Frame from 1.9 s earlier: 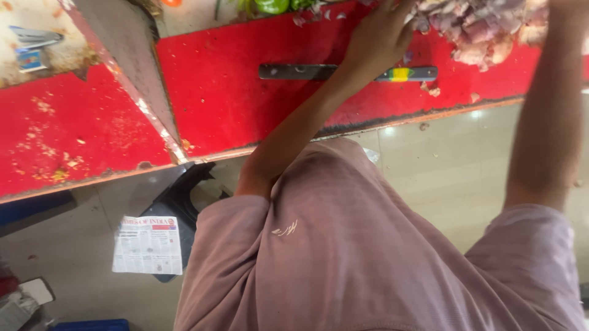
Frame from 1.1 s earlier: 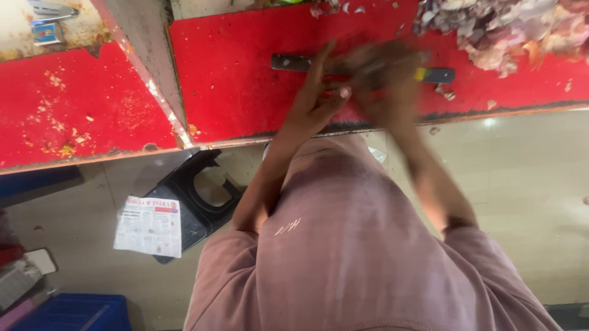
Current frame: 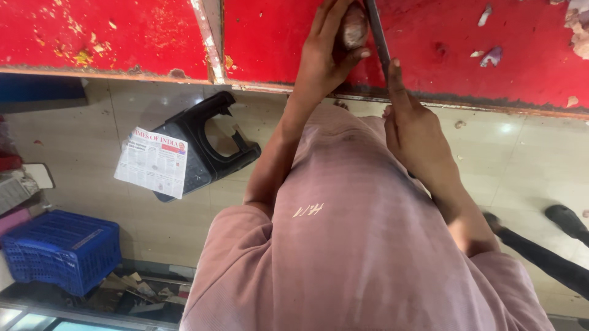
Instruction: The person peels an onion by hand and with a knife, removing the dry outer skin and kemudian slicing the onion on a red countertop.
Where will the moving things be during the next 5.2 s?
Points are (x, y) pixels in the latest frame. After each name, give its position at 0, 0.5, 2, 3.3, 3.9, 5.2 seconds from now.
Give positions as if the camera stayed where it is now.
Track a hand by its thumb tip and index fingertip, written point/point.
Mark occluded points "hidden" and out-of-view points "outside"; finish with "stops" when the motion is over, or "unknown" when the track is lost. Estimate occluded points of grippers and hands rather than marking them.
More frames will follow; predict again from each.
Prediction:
large steel knife: (380, 41) (378, 39) (370, 66) (376, 36) (369, 35) (460, 24)
red onion: (352, 28) (351, 29) (348, 21) (351, 19) (352, 31) (333, 39)
left hand: (369, 50)/outside (370, 53)/(351, 1) (363, 44)/outside (361, 43)/outside (361, 53)/(352, 4) (345, 63)/(327, 5)
right hand: (388, 111)/(400, 58) (391, 116)/(398, 62) (378, 127)/(380, 80) (386, 113)/(399, 56) (385, 117)/(388, 55) (461, 71)/(465, 61)

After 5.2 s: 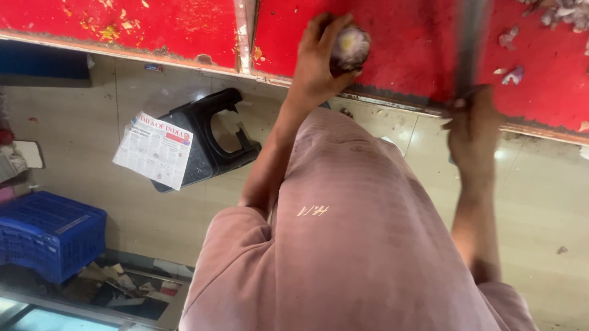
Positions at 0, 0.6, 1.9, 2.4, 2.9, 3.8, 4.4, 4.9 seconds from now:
large steel knife: (469, 51) (379, 98) (362, 117) (327, 139) (371, 44) (448, 0) outside outside
red onion: (349, 48) (384, 110) (375, 106) (360, 51) (382, 75) (405, 9) outside outside
left hand: (357, 73)/(348, 14) (364, 143)/(400, 49) (347, 133)/(397, 61) (321, 43)/(362, 37) (355, 59)/(386, 51) (403, 42)/outside outside unknown
right hand: (466, 94)/(470, 86) (397, 144)/(435, 115) (384, 149)/(425, 126) (363, 142)/(384, 133) (384, 97)/(428, 83) (412, 30)/(435, 19) outside/(445, 10) outside

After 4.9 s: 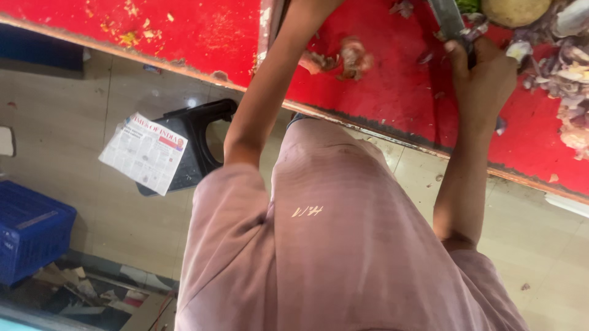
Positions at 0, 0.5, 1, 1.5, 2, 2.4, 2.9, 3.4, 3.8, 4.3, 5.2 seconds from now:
large steel knife: (449, 20) (446, 37) (434, 63) (425, 75) (440, 78) (444, 82) (387, 97) (395, 104) (388, 91) (384, 82) (406, 74)
red onion: (388, 20) (382, 15) (394, 88) (386, 89) (397, 104) (394, 97) (395, 119) (394, 128) (389, 116) (390, 97) (390, 106)
right hand: (447, 51)/(466, 57) (431, 64)/(447, 73) (410, 101)/(420, 103) (397, 123)/(424, 119) (404, 125)/(412, 122) (409, 120)/(436, 122) (399, 132)/(445, 126) (400, 153)/(444, 125) (383, 142)/(426, 129) (382, 116)/(392, 115) (399, 126)/(405, 120)

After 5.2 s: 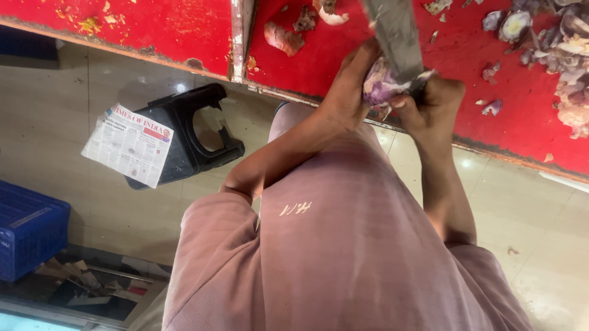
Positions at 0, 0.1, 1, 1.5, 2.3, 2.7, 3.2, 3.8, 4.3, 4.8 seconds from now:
large steel knife: (402, 44) (376, 60) (393, 43) (415, 47) (349, 126) (415, 43) (378, 48) (471, 37) (395, 52) (413, 52)
red onion: (385, 81) (387, 62) (391, 75) (382, 56) (381, 32) (384, 65) (376, 73) (395, 55) (407, 52) (401, 69)
left hand: (371, 37)/(397, 50) (363, 29)/(391, 38) (389, 50)/(395, 48) (357, 12)/(379, 17) (351, 13)/(381, 17) (374, 21)/(409, 40) (365, 40)/(396, 50) (383, 36)/(395, 26) (378, 49)/(393, 27) (379, 69)/(388, 40)
right hand: (395, 102)/(400, 95) (391, 105)/(393, 105) (379, 100)/(426, 92) (417, 85)/(429, 92) (376, 144)/(412, 144) (389, 95)/(424, 81) (378, 92)/(410, 96) (428, 82)/(469, 77) (382, 74)/(405, 80) (401, 90)/(416, 95)

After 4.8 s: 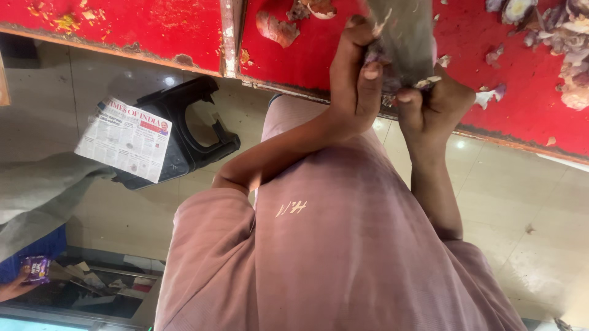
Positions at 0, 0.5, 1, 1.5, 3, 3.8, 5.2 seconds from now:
large steel knife: (408, 41) (477, 33) (339, 47) (413, 38) (425, 34) (362, 42) (359, 49)
red onion: (396, 60) (375, 32) (386, 41) (388, 53) (388, 64) (385, 57) (375, 72)
left hand: (373, 60)/(381, 29) (351, 5)/outside (372, 20)/(386, 27) (371, 12)/(385, 0) (378, 26)/(411, 38) (366, 29)/(390, 26) (359, 56)/(367, 51)
right hand: (397, 83)/(411, 86) (406, 71)/(458, 75) (368, 92)/(397, 84) (377, 94)/(421, 68) (398, 100)/(415, 74) (386, 85)/(407, 92) (370, 106)/(406, 93)

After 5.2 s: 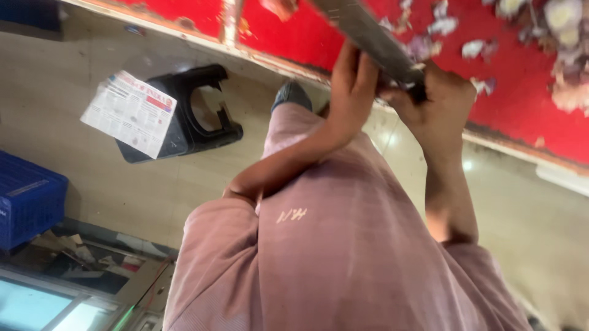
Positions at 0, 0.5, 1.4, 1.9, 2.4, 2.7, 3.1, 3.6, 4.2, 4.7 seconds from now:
large steel knife: (373, 41) (363, 58) (436, 26) (334, 90) (433, 23) (421, 23) (418, 28) (357, 50) (416, 25) (420, 41)
red onion: (387, 66) (386, 70) (389, 70) (381, 44) (385, 52) (388, 67) (396, 64) (385, 53) (397, 59) (379, 36)
left hand: (372, 48)/(380, 45) (363, 54)/(372, 55) (379, 23)/(412, 42) (360, 10)/(393, 17) (374, 13)/(409, 35) (378, 30)/(412, 48) (374, 18)/(416, 38) (355, 20)/(384, 33) (387, 23)/(405, 19) (354, 3)/(388, 13)
right hand: (378, 99)/(415, 91) (381, 100)/(404, 116) (396, 91)/(411, 71) (374, 100)/(390, 103) (393, 86)/(436, 77) (389, 84)/(414, 70) (386, 87)/(432, 79) (384, 80)/(401, 90) (396, 82)/(437, 69) (444, 68)/(429, 81)

